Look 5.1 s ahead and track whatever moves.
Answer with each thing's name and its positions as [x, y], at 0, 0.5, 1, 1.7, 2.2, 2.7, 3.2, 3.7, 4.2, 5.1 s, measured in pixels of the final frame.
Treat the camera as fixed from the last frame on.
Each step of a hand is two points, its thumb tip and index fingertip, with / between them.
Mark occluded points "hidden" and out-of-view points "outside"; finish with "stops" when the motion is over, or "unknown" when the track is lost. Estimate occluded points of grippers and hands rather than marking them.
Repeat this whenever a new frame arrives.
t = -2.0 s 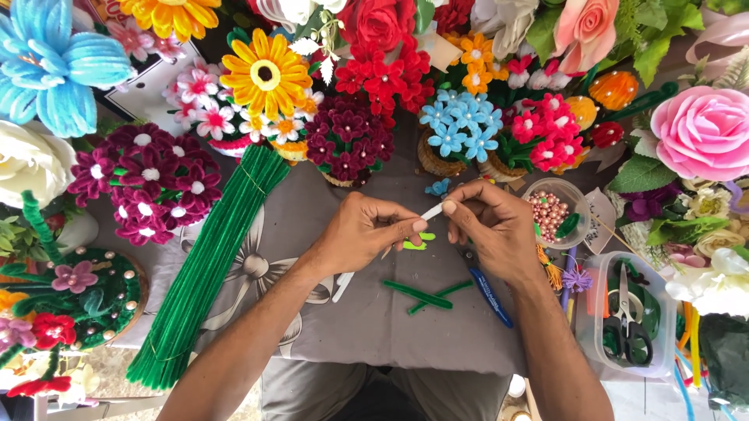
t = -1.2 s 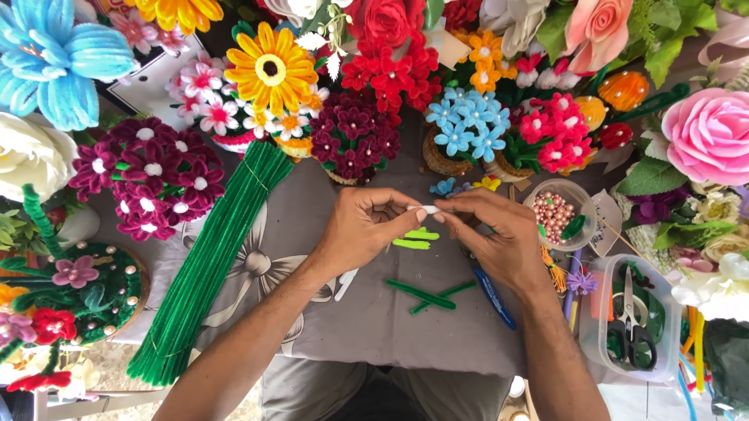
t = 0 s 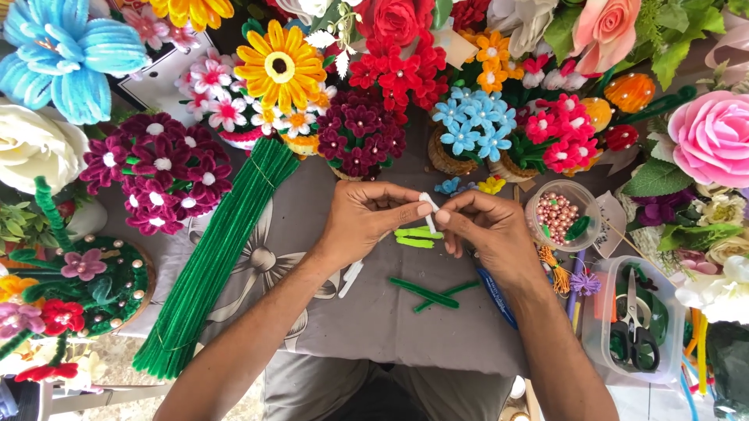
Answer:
short white pipe cleaner: [427, 206] [423, 204] [427, 207] [428, 215] [427, 220] [421, 202] [428, 221] [428, 232] [423, 225] [421, 205]
dark green pipe cleaner stem: [446, 294] [446, 294] [446, 294] [446, 294] [446, 294] [446, 294] [444, 296] [481, 295] [461, 264] [455, 215]
left hand: [430, 208]/[426, 197] [425, 203]/[422, 195] [423, 201]/[426, 192] [426, 211]/[432, 211] [426, 216]/[429, 220] [413, 202]/[416, 202] [422, 218]/[421, 220] [421, 227]/[416, 234] [416, 223]/[418, 223] [417, 204]/[422, 200]
right hand: [438, 215]/[438, 219] [439, 213]/[438, 219] [439, 214]/[440, 216] [432, 212]/[427, 206] [430, 214]/[429, 214] [443, 207]/[444, 186] [473, 298]/[469, 287] [497, 313]/[492, 298] [458, 275]/[450, 264] [445, 200]/[430, 210]

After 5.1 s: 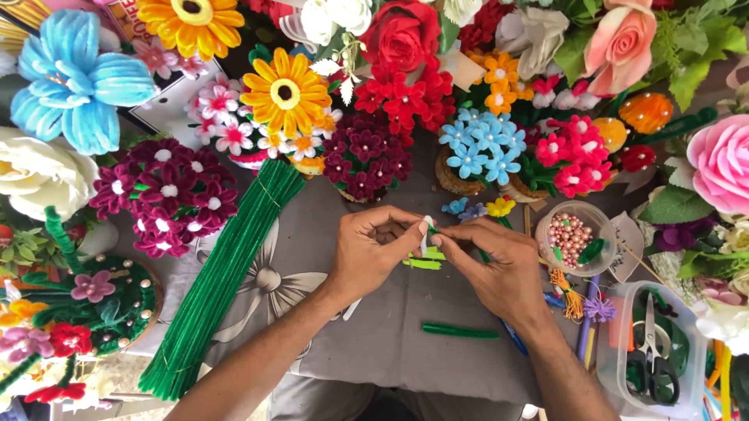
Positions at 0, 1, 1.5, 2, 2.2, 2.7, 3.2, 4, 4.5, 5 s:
short white pipe cleaner: [426, 229] [428, 238] [436, 230] [420, 242] [419, 243] [414, 251] [417, 256] [424, 241] [432, 244] [433, 249]
short white pipe cleaner: [351, 310] [351, 310] [351, 310] [370, 276] [365, 259] [389, 261] [419, 246] [432, 249] [433, 235] [427, 230]
dark green pipe cleaner stem: [461, 242] [467, 254] [479, 263] [431, 235] [431, 235] [422, 245] hidden hidden hidden [440, 241]
left hand: [422, 228]/[427, 224] [432, 238]/[437, 233] [400, 247]/[399, 239] [369, 284]/[362, 281] [367, 264]/[364, 262] [388, 244]/[385, 226] [407, 238]/[398, 221] [419, 258]/[418, 248] [421, 252]/[419, 240] [420, 246]/[418, 239]
right hand: [450, 226]/[436, 236] [447, 236]/[442, 242] [456, 231]/[455, 235] [440, 242]/[435, 246] [439, 243]/[434, 249] [432, 253]/[429, 257] [436, 258]/[431, 258] [443, 250]/[440, 250] [446, 241]/[442, 247] [444, 246]/[440, 247]

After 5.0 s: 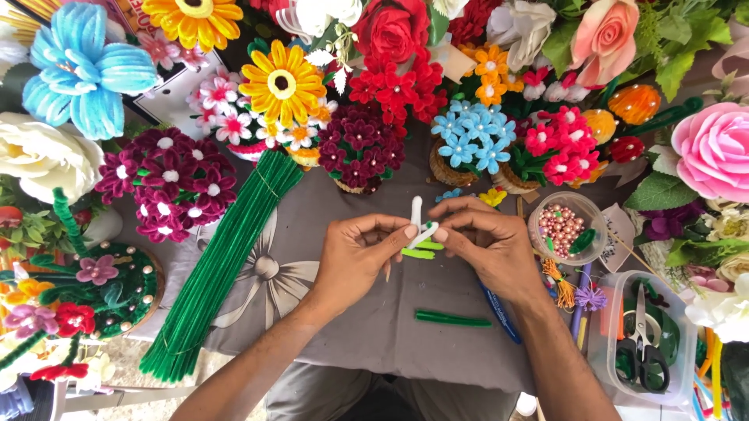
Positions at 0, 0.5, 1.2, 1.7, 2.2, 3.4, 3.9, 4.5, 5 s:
short white pipe cleaner: [424, 235] [423, 245] [423, 247] [426, 247] [420, 244] [418, 254] [415, 248] [413, 255] [410, 260]
short white pipe cleaner: [417, 214] [427, 226] [427, 226] [428, 225] [421, 225] [417, 240] [417, 238] [416, 245] [407, 252]
dark green pipe cleaner stem: [429, 226] hidden hidden hidden hidden [447, 253] hidden hidden hidden
left hand: [411, 232]/[411, 226] [420, 239]/[417, 236] [420, 243]/[416, 240] [418, 244]/[417, 241] [413, 245]/[409, 241] [411, 256]/[410, 255] [421, 253]/[421, 225] [420, 257]/[423, 238] [405, 266]/[408, 227]
right hand: [434, 232]/[431, 233] [430, 241]/[427, 241] [429, 238]/[424, 241] [430, 237]/[429, 242] [431, 235]/[429, 241] [432, 237]/[426, 243] [430, 239]/[425, 244] [424, 243]/[423, 259] [424, 248]/[425, 261]

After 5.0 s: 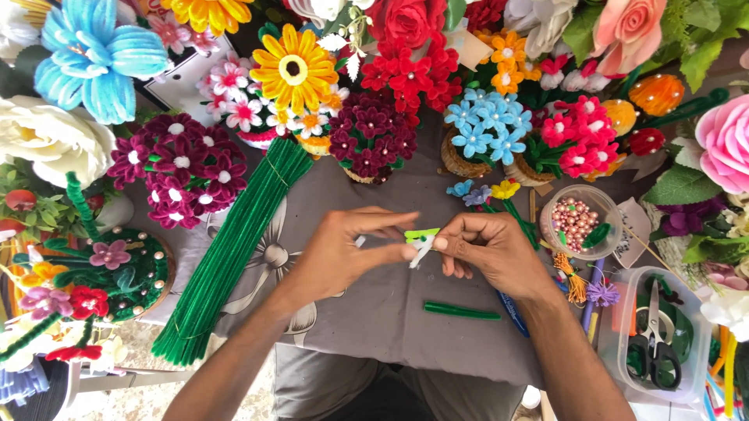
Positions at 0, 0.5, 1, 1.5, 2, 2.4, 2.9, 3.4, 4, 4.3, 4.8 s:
short white pipe cleaner: [420, 251] [417, 253] [416, 257] [421, 243] [424, 243] [430, 246] [426, 245] [423, 247] [423, 245] [428, 234] [430, 235]
short white pipe cleaner: [359, 241] [358, 247] [373, 234] [411, 214] [419, 234] [431, 234] [428, 210] [433, 215] [424, 214] [427, 216] [432, 222]
left hand: [415, 257]/[419, 218] [353, 259]/[353, 255] [373, 237]/[378, 212] [409, 218]/[407, 205] [419, 237]/[420, 228] [425, 241]/[427, 231] [427, 222]/[423, 213] [428, 228]/[426, 217] [419, 228]/[415, 218] [418, 228]/[419, 219] [423, 232]/[427, 227]
right hand: [434, 240]/[435, 253] [432, 240]/[431, 253] [429, 246]/[430, 259] [436, 239]/[432, 242] [432, 239]/[429, 239] [434, 239]/[432, 241] [433, 241]/[432, 243] [432, 241]/[431, 242] [433, 236]/[430, 237] [443, 223]/[436, 227] [443, 220]/[436, 226]

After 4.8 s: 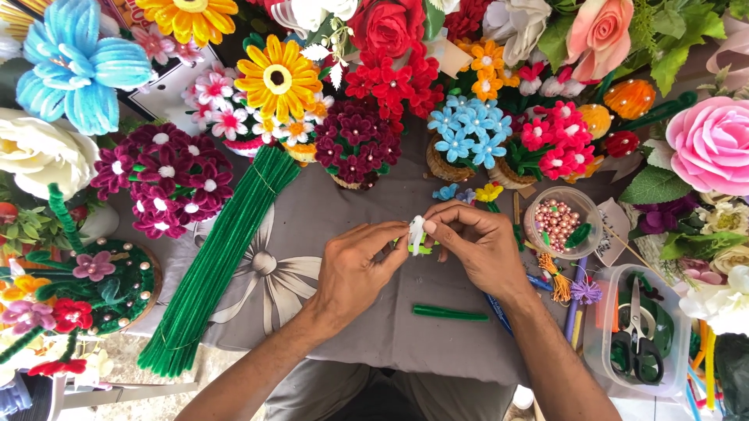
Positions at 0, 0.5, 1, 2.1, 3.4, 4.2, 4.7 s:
dark green pipe cleaner stem: hidden hidden hidden [433, 242] [432, 242] [426, 258] [436, 249]
left hand: [409, 235]/[413, 231] [412, 233]/[410, 217] [413, 233]/[413, 221] [408, 240]/[417, 220] [410, 228]/[421, 233] [401, 238]/[394, 242] [400, 244]/[393, 252]
right hand: [428, 223]/[422, 230] [425, 226]/[418, 233] [424, 228]/[418, 234] [421, 234]/[417, 238] [423, 229]/[419, 238] [413, 246]/[409, 210] [414, 243]/[405, 227]

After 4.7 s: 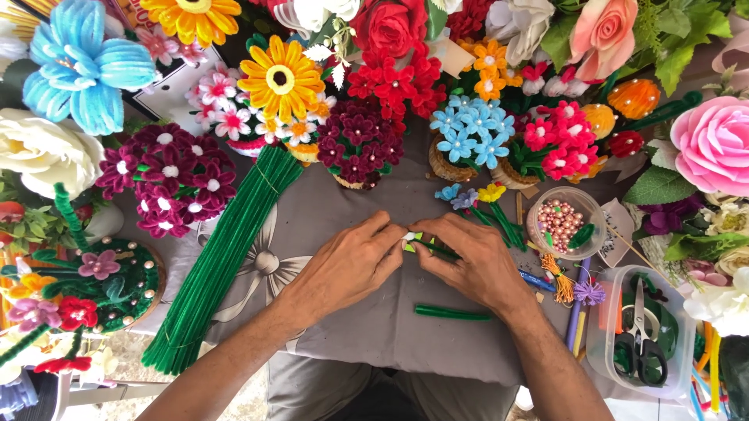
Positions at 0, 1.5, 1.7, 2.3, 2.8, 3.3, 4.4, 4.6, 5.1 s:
dark green pipe cleaner stem: [438, 248] [410, 241] [407, 240] [426, 241] [409, 241] [401, 246] [426, 256] [430, 258] [412, 266]
left hand: [401, 244]/[394, 251] [396, 245]/[401, 256] [396, 246]/[401, 255] [397, 246]/[404, 251] [399, 244]/[406, 248] [393, 251]/[403, 250] [406, 261]/[417, 259] [396, 262]/[409, 263] [395, 271]/[402, 286]
right hand: [415, 242]/[407, 227] [412, 239]/[408, 243] [414, 238]/[409, 240] [411, 238]/[410, 235] [404, 240]/[405, 238] [402, 241]/[401, 247] [408, 257]/[415, 266] [416, 257]/[417, 266] [419, 266]/[417, 262]

